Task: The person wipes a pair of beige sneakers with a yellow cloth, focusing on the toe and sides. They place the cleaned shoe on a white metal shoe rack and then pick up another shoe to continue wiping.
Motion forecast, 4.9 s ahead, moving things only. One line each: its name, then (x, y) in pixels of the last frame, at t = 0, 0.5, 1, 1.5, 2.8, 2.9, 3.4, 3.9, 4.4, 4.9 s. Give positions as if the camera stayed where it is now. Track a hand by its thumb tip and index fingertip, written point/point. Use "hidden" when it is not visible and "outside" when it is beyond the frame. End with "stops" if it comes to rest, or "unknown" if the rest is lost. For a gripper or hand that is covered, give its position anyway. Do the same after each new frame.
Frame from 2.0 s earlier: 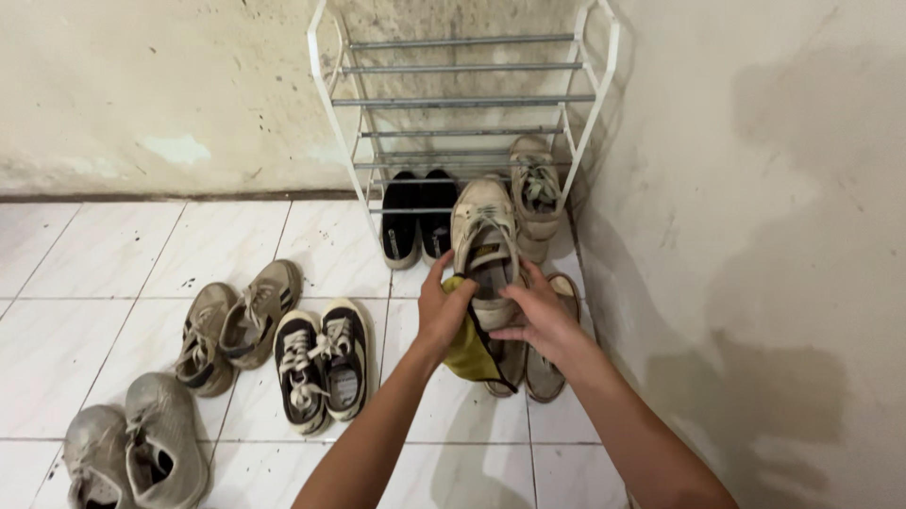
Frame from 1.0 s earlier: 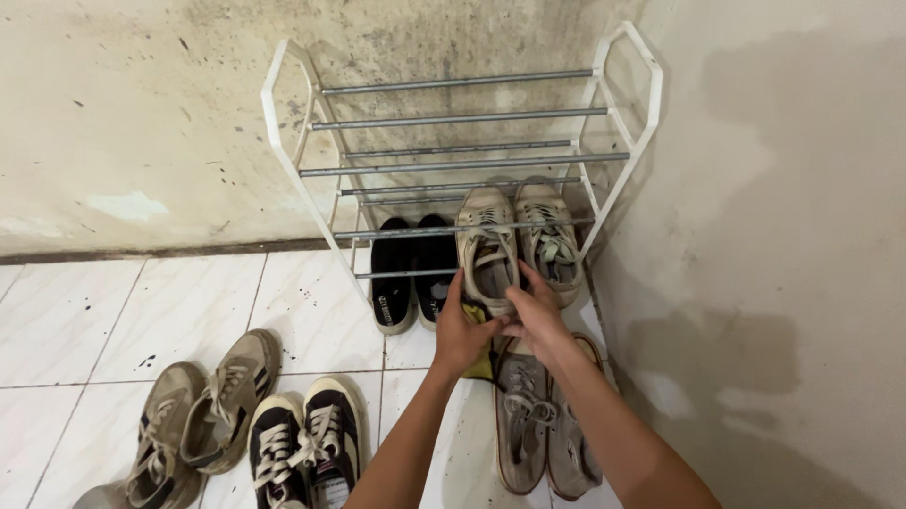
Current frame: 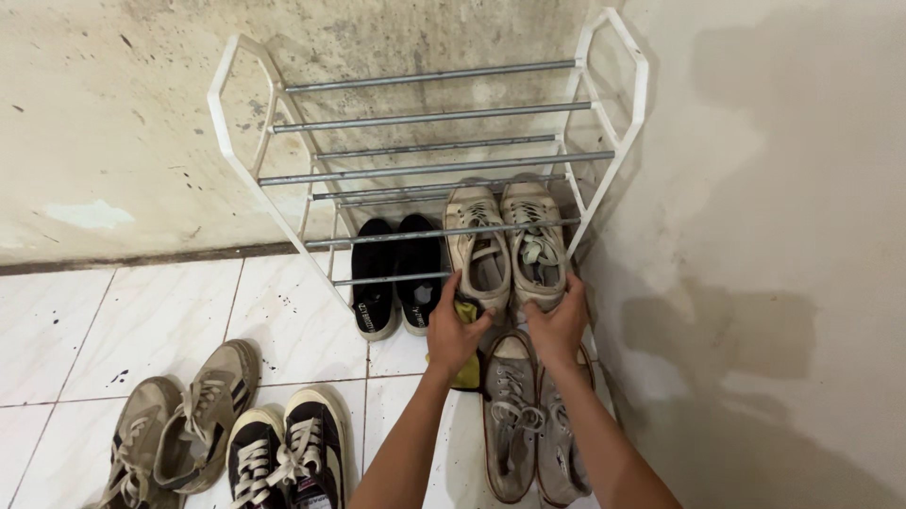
off-white lace-up sneaker: (478, 247) (542, 242) stops
yellow cloth with black trim: (466, 356) (453, 380) outside outside outside outside outside outside outside outside
beige sneaker with dark stripes: (207, 416) (207, 416) (207, 416) (207, 416) (207, 416) (207, 416) (207, 416) (229, 386) (209, 389) (227, 415)
beige sneaker with dark stripes: (142, 445) (142, 445) (142, 445) (142, 445) (142, 445) (142, 445) (142, 445) (156, 421) stops
left hand: (493, 310)/(458, 270) (464, 333)/(431, 295) outside/(284, 505) outside outside outside outside (180, 497)/(153, 476) (188, 488)/(170, 476) (187, 497)/(169, 477)
right hand: (530, 301)/(566, 272) (514, 337)/(554, 310) outside/(324, 454) outside outside outside outside (219, 464)/(204, 427) (222, 450)/(204, 439) (279, 464)/(242, 465)

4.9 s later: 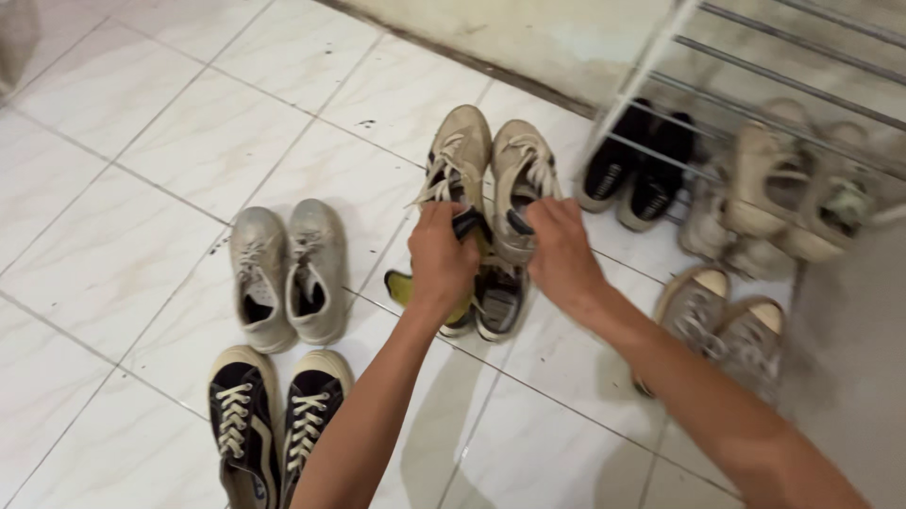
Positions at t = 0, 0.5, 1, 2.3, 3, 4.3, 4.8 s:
yellow cloth with black trim: (422, 293) (537, 342) (531, 335) (579, 439) (558, 455) (554, 445) (526, 442)
beige sneaker with dark stripes: (521, 184) (729, 355) (705, 359) (689, 424) (642, 434) (664, 432) (655, 428)
beige sneaker with dark stripes: (456, 170) (630, 310) (620, 314) (605, 309) stops
left hand: (465, 233)/(461, 210) (626, 353)/(624, 336) (613, 377)/(615, 356) (580, 352)/(566, 351) (590, 404)/(573, 393) (636, 427)/(640, 399) (578, 402)/(573, 377)
right hand: (546, 243)/(531, 226) (718, 398)/(715, 383) (683, 421)/(677, 405) (725, 457)/(762, 473) (668, 441)/(694, 442) (665, 463)/(673, 426) (664, 459)/(663, 420)

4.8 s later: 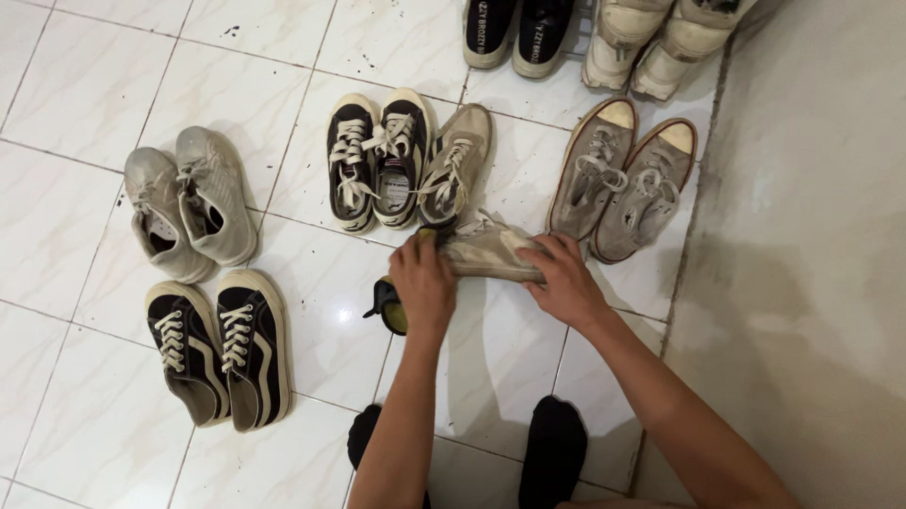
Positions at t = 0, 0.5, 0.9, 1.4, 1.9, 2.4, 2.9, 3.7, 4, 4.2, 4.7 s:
yellow cloth with black trim: (395, 300) (422, 302) (420, 297) (424, 304) (434, 289) (442, 294) (435, 255) (435, 289) (442, 268) (445, 264) (439, 287)
left hand: (439, 256)/(430, 234) (482, 265)/(483, 234) (473, 267)/(471, 238) (403, 254)/(392, 234) (495, 271)/(495, 254) (434, 260)/(421, 231) (468, 266)/(451, 233) (410, 264)/(401, 237) (445, 247)/(435, 242) (449, 249)/(442, 242) (493, 261)/(492, 253)

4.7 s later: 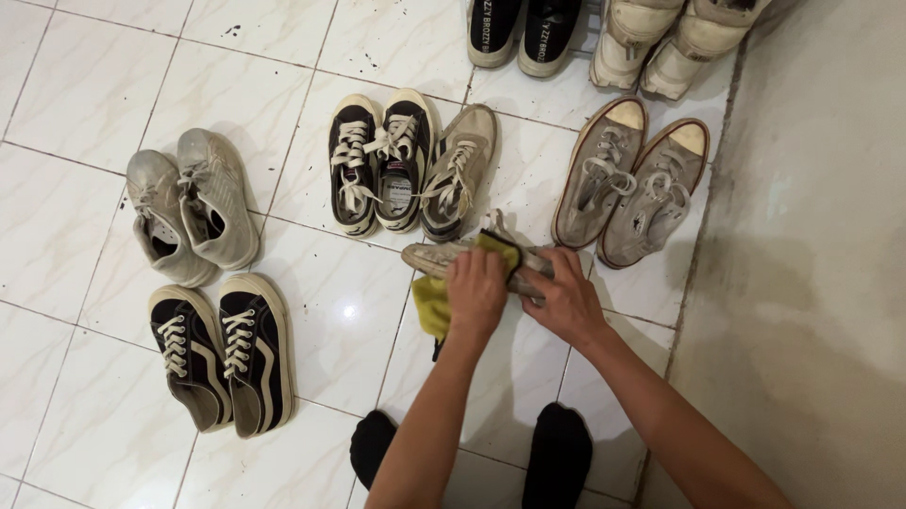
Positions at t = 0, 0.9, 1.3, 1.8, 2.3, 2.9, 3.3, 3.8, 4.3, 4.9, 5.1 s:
yellow cloth with black trim: (442, 297) (445, 299) (443, 293) (437, 284) (422, 274) (425, 271) (418, 283) (409, 279) (437, 288) (403, 282) (420, 285)
beige sneaker with dark stripes: (483, 264) (482, 264) (488, 263) (487, 261) (482, 256) (483, 251) (482, 252) (484, 251) (466, 247) (477, 255) (484, 246)
left hand: (497, 270)/(496, 263) (506, 270)/(502, 262) (429, 258)/(423, 257) (485, 263)/(481, 259) (444, 258)/(434, 259) (449, 256)/(444, 249) (469, 253)/(461, 250) (434, 252)/(431, 247) (508, 250)/(499, 248) (423, 252)/(413, 248) (478, 256)/(478, 240)
right hand: (527, 302)/(522, 272) (529, 302)/(525, 273) (526, 298)/(521, 269) (527, 295)/(521, 266) (526, 292)/(510, 256) stops

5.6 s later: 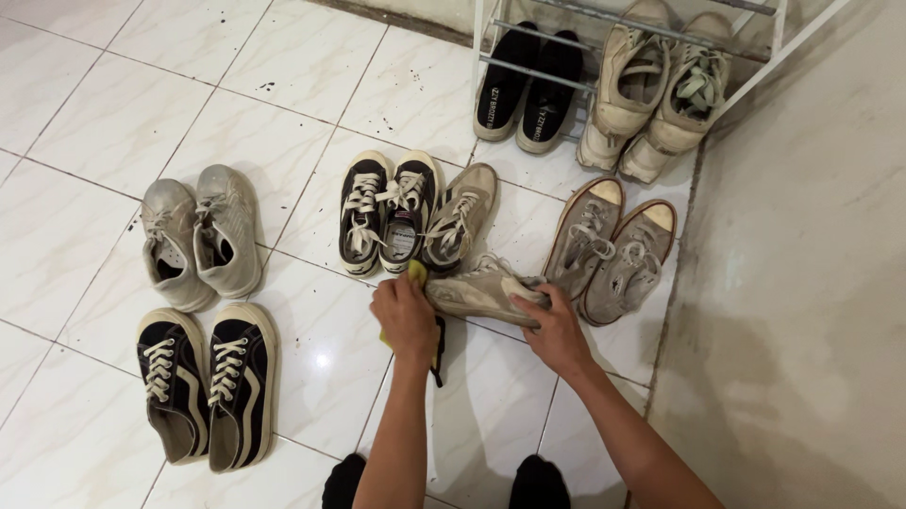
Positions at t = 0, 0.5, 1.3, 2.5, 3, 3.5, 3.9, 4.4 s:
yellow cloth with black trim: (411, 314) (440, 325) (431, 314) (429, 307) (421, 307) (431, 330) (407, 312) (407, 309)
left hand: (420, 289)/(414, 276) (498, 307)/(500, 286) (494, 302)/(497, 291) (481, 299)/(476, 292) (467, 287)/(463, 287) (421, 286)/(422, 282) (442, 275)/(438, 270) (433, 285)/(431, 279)

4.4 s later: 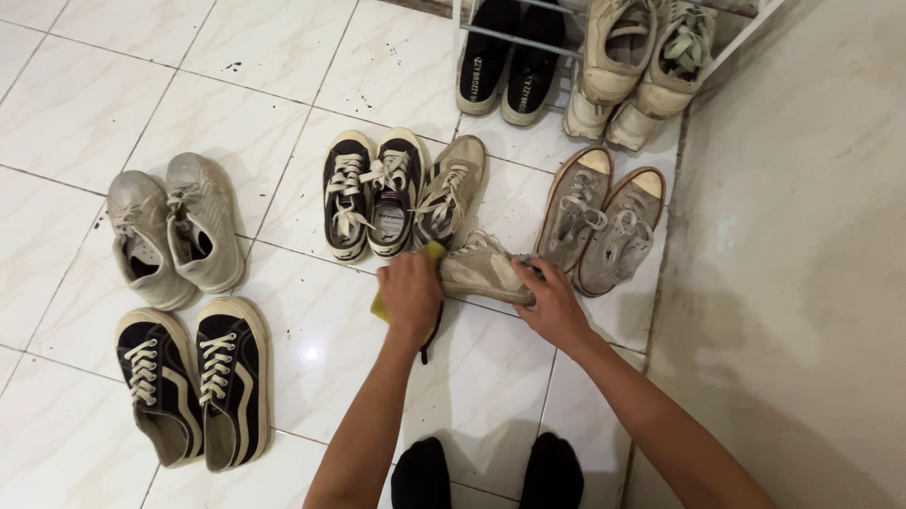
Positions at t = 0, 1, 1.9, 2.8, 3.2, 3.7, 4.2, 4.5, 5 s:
yellow cloth with black trim: (402, 293) (418, 298) (392, 303) (400, 301) (422, 304) (395, 307) (421, 299) (388, 307) (410, 308)
left hand: (427, 266)/(425, 261) (420, 266)/(413, 256) (432, 273)/(427, 268) (442, 272)/(441, 259) (480, 283)/(482, 257) (439, 278)/(440, 260) (438, 281)/(443, 256) (429, 268)/(424, 255) (458, 285)/(459, 253)

